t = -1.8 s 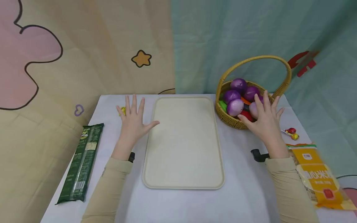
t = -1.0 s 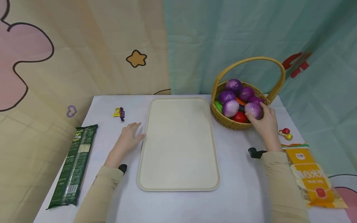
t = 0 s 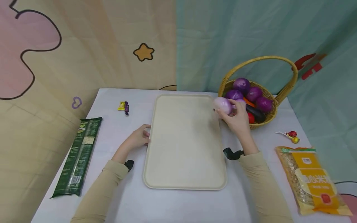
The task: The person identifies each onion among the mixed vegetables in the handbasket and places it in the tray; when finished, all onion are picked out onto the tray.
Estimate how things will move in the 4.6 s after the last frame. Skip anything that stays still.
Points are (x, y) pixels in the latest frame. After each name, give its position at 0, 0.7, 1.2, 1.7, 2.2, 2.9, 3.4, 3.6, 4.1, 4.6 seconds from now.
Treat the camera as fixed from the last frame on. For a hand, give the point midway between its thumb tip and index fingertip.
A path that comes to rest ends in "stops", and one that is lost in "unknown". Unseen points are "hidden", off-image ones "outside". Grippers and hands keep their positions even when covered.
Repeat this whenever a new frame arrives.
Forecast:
pale whitish-purple onion: (222, 107) (175, 110) (170, 110) stops
light purple onion: (240, 103) (240, 103) (240, 103) (240, 103) (238, 107) (238, 107) (211, 103) (199, 106) (190, 108) (188, 109)
right hand: (222, 105) (176, 107) (174, 107) (208, 101) (241, 103) (237, 104) (210, 102) (197, 104) (187, 105) (187, 107)

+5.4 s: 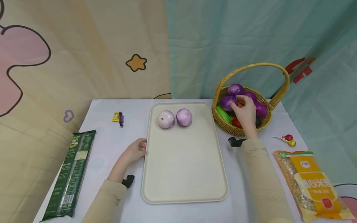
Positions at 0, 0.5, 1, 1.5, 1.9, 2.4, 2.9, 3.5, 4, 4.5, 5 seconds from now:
violet onion: (229, 103) (229, 103) (231, 103) (205, 116) (170, 137) (166, 140) stops
magenta-purple onion: (261, 110) (261, 110) (261, 110) (261, 110) (261, 110) (261, 110) (261, 110) (260, 108) (258, 108) (257, 107) (249, 109)
right hand: (232, 99) (229, 100) (231, 101) (206, 116) (170, 137) (166, 140) (201, 119) (264, 103) (258, 106) (258, 106) (251, 108)

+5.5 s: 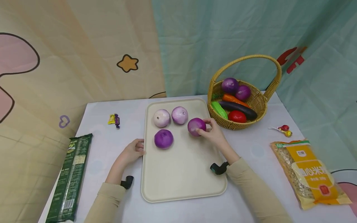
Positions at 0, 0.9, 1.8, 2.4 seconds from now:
magenta-purple onion: (196, 127) (184, 133) stops
right hand: (200, 125) (195, 122) (233, 79) (226, 85)

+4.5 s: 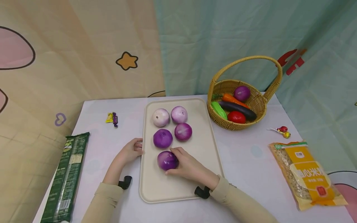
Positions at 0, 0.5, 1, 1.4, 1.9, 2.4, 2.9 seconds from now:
magenta-purple onion: (242, 94) (242, 94) (242, 94) (242, 95) (242, 93) (220, 121) (194, 152)
right hand: (166, 162) (202, 121) (252, 75) (246, 89) (247, 89) unknown

